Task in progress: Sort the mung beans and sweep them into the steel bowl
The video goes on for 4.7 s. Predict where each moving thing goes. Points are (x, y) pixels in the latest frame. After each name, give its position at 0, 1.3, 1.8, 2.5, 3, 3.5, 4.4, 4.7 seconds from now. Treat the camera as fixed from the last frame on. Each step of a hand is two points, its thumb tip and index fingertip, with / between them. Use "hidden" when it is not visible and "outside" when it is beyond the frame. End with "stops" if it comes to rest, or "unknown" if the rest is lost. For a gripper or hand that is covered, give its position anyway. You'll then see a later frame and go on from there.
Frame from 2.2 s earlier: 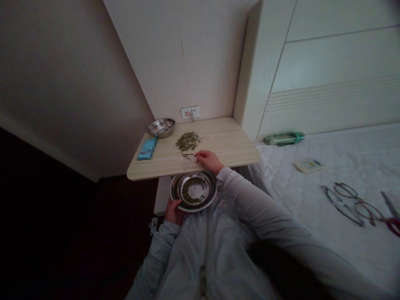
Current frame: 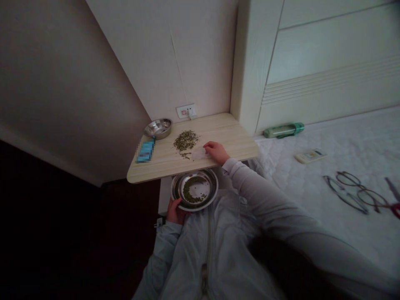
clear plastic protractor: (199, 153) (193, 149) (193, 151) (192, 156) stops
right hand: (207, 149)/(203, 149) (199, 145)/(197, 145) (199, 148)/(196, 147) (199, 151)/(195, 151) stops

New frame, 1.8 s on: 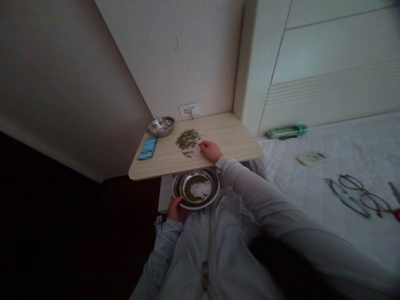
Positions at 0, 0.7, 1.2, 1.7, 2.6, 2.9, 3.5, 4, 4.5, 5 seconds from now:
right hand: (202, 147)/(199, 146) (201, 150)/(198, 150) (202, 150)/(199, 151) (201, 152)/(198, 153) (200, 152)/(198, 153) (200, 151)/(198, 152) (202, 149)/(199, 150) (204, 149)/(202, 151) stops

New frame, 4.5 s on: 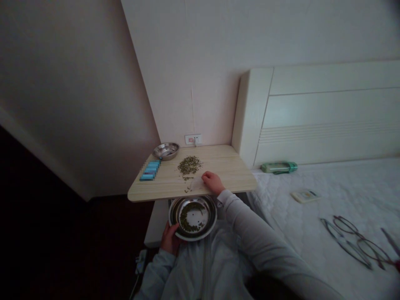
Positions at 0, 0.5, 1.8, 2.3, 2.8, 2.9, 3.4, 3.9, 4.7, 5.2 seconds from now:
large steel bowl: (193, 218) (193, 218) (202, 229) (191, 237) (185, 242) (185, 243) (182, 231) (188, 215) stops
left hand: (180, 224)/(176, 213) (180, 224)/(176, 213) (182, 232)/(181, 230) (161, 223)/(159, 225) (157, 222)/(156, 220) (158, 223)/(158, 221) (165, 226)/(166, 228) (179, 225)/(176, 218) stops

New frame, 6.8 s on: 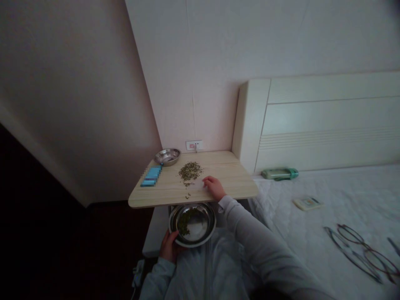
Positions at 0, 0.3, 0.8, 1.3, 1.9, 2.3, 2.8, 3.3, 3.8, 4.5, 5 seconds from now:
clear plastic protractor: (198, 185) (192, 187) (191, 190) (192, 190) (192, 190) (194, 187) (189, 195) (190, 190) (194, 189) (196, 185) (196, 185)
right hand: (205, 182)/(202, 183) (200, 185)/(197, 185) (200, 186)/(196, 187) (200, 186)/(196, 187) (201, 186)/(197, 187) (201, 183)/(198, 182) (197, 190)/(194, 190) (198, 188)/(196, 188) (201, 187)/(200, 187) (202, 181)/(200, 181) (203, 183)/(199, 181)

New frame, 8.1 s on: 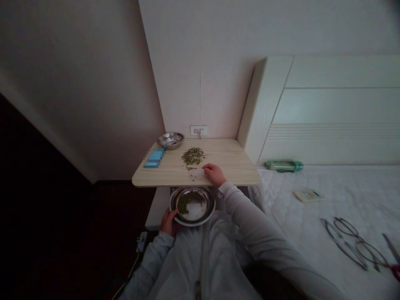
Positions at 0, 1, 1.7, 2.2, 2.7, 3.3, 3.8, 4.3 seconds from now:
large steel bowl: (193, 206) (190, 208) (198, 221) (199, 219) (198, 212) (193, 204) stops
left hand: (178, 210)/(177, 202) (178, 210)/(176, 205) (177, 218)/(175, 219) (178, 216)/(175, 215) (180, 209)/(179, 207) stops

